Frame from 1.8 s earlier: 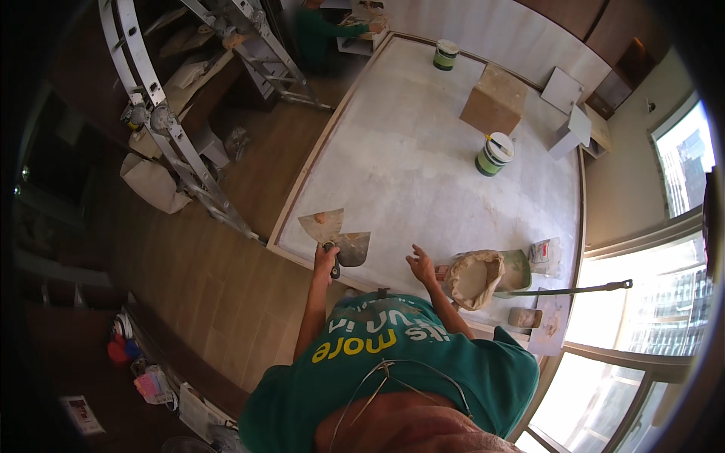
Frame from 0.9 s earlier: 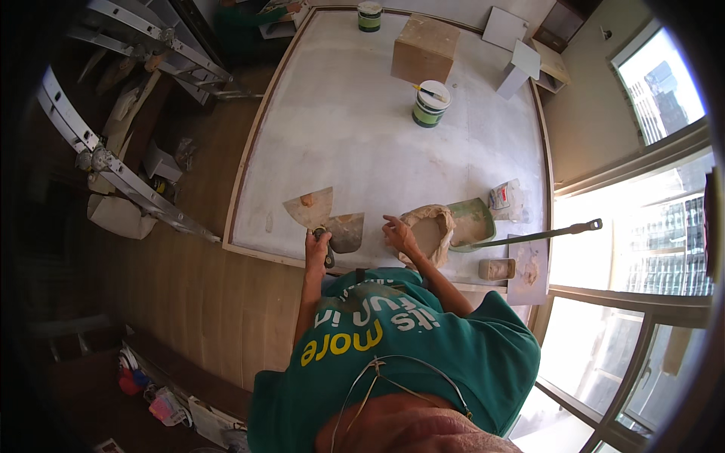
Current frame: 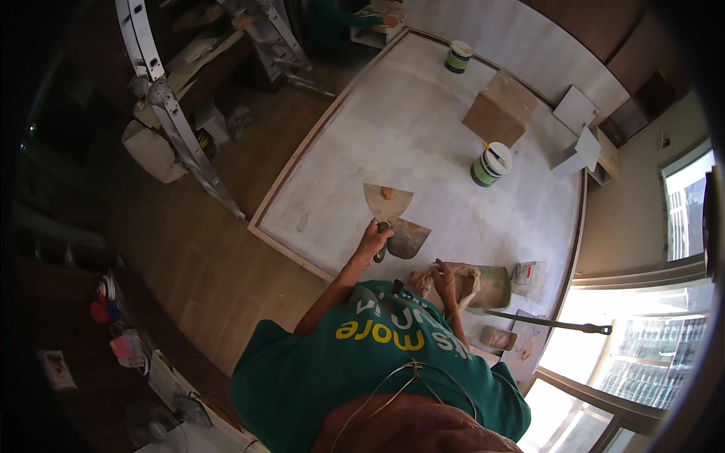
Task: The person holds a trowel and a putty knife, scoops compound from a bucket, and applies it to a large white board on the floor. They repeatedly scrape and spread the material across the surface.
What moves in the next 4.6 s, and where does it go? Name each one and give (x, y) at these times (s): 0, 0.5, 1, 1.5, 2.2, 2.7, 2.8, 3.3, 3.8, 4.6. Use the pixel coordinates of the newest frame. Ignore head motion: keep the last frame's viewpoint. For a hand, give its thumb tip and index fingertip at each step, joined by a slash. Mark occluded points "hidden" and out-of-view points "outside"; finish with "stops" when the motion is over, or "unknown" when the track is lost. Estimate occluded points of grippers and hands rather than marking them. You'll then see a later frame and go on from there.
wide putty knife with black handle: (386, 208) (375, 212) (381, 185) (393, 203) (379, 216) (400, 212) (415, 210) (407, 203) (408, 181) (404, 212)
dark metal scraper blade: (408, 239) (400, 238) (413, 213) (425, 233) (411, 247) (429, 248) (442, 250) (438, 240) (445, 217) (485, 225)
left hand: (393, 233)/(390, 221) (384, 234)/(381, 223) (394, 210)/(390, 198) (409, 229)/(404, 213) (396, 244)/(389, 227) (413, 242)/(408, 225) (424, 242)/(420, 226) (419, 235)/(415, 221) (424, 210)/(418, 196) (414, 241)/(413, 229)
right hand: (432, 270)/(436, 260) (435, 295)/(433, 286) (435, 277)/(436, 264) (431, 278)/(431, 265) (404, 283)/(402, 270) (435, 266)/(437, 254) (430, 270)/(432, 259) (424, 274)/(425, 263) (429, 251)/(425, 236) (482, 233)/(468, 226)

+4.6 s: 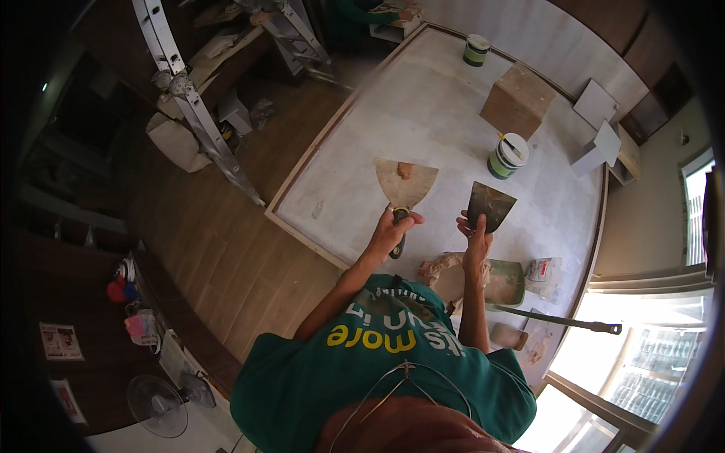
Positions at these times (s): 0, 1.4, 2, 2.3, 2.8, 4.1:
wide putty knife with black handle: (404, 191) (387, 209) (366, 215) (374, 214) (379, 217) (418, 227)
dark metal scraper blade: (489, 207) (461, 226) (508, 131) (394, 124) (478, 249) (472, 225)
left hand: (413, 220)/(414, 209) (394, 233)/(393, 222) (378, 236)/(376, 226) (384, 239)/(383, 228) (387, 243)/(386, 230) (417, 255)/(420, 244)
right hand: (485, 215)/(472, 209) (465, 235)/(455, 235) (503, 137)/(492, 132) (409, 139)/(403, 140) (474, 253)/(468, 252) (470, 234)/(466, 233)

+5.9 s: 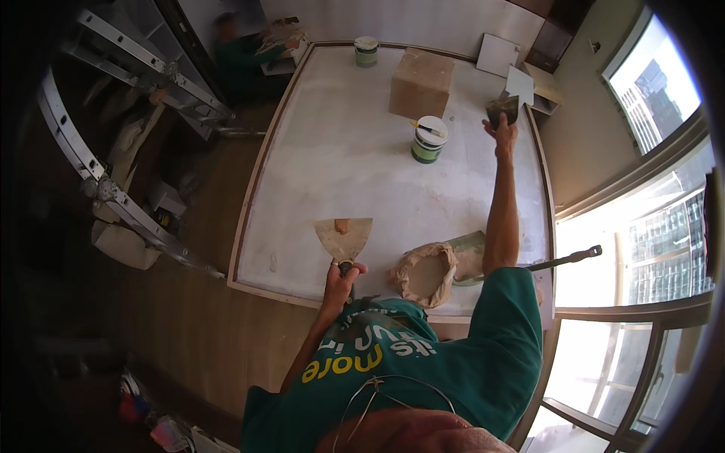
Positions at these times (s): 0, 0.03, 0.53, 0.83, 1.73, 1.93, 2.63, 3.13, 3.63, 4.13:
wide putty knife with black handle: (344, 245) (346, 245) (349, 228) (366, 229) (348, 234) (358, 234) (357, 222) (367, 219) (368, 212) (341, 240)
dark metal scraper blade: (503, 111) (518, 104) (419, 219) (409, 228) (527, 99) (486, 115) (403, 236) (405, 235) (395, 237) (385, 238)
left hand: (357, 268)/(354, 255) (357, 268)/(355, 255) (362, 256)/(360, 245) (373, 261)/(374, 249) (358, 261)/(358, 248) (367, 264)/(368, 254) (365, 253)/(367, 244) (373, 252)/(378, 243) (380, 248)/(381, 239) (361, 267)/(359, 255)
right hand: (492, 123)/(490, 119) (505, 113)/(502, 110) (425, 218)/(418, 218) (411, 227)/(406, 230) (526, 93)/(529, 95) (490, 113)/(489, 114) (405, 233)/(408, 229) (404, 229)/(405, 227) (394, 241)/(390, 239) (376, 240)/(374, 241)

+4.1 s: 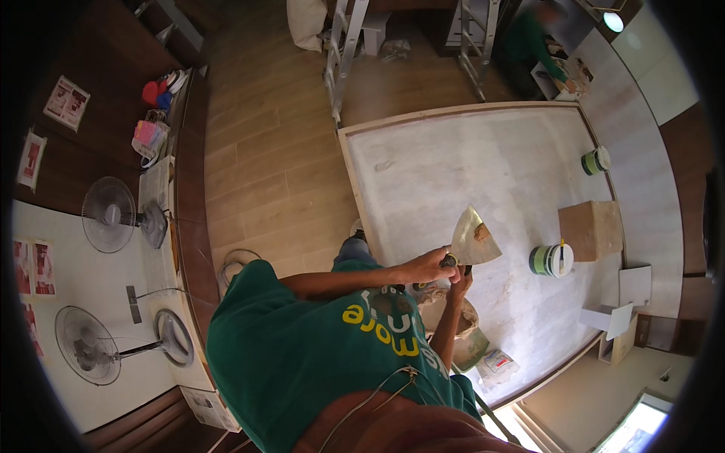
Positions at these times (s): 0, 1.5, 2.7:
wide putty knife with black handle: (470, 242) (477, 264) (503, 232)
dark metal scraper blade: (466, 270) (521, 340) (551, 348)
left hand: (454, 273)/(461, 264) (456, 284)/(465, 278) (486, 258)/(491, 252)
right hand: (461, 262)/(458, 260) (523, 343)/(520, 339) (544, 361)/(543, 348)

